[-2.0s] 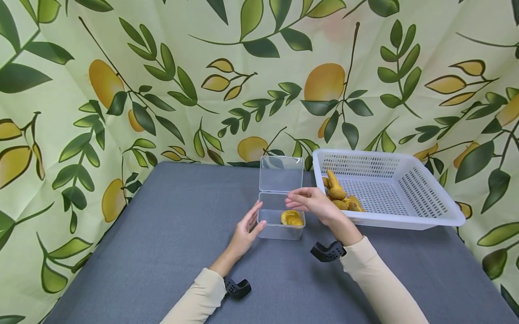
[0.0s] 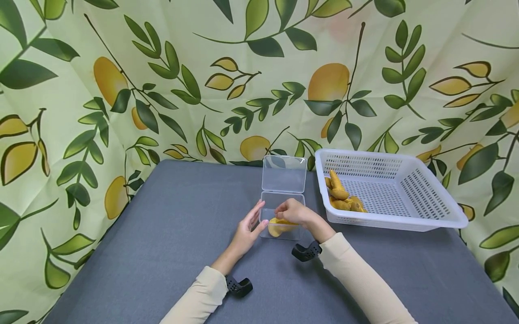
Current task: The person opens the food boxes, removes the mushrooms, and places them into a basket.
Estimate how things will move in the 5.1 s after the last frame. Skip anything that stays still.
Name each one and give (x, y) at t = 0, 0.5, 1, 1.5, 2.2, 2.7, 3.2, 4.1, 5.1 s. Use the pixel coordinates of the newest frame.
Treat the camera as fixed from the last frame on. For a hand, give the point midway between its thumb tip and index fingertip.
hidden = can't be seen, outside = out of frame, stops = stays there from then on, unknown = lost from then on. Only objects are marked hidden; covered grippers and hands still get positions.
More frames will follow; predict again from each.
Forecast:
yellow mushroom: (281, 226) (281, 226) (281, 226) (280, 224) (281, 217) (283, 213) (284, 209) (305, 197) (330, 188)
right hand: (277, 217) (277, 221) (276, 221) (275, 218) (279, 210) (280, 206) (283, 201) (307, 187) (335, 178)

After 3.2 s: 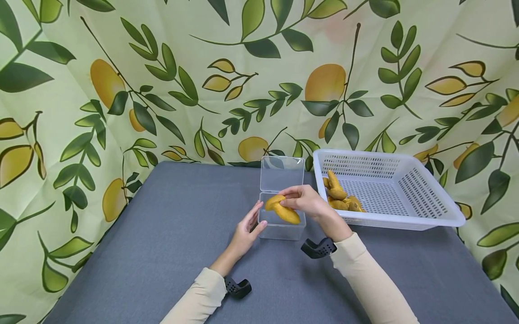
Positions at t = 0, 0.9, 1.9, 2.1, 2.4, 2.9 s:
yellow mushroom: (282, 210) (303, 197) (328, 188) (332, 187) (338, 186) hidden
right hand: (281, 201) (305, 187) (332, 178) (337, 177) (344, 176) unknown

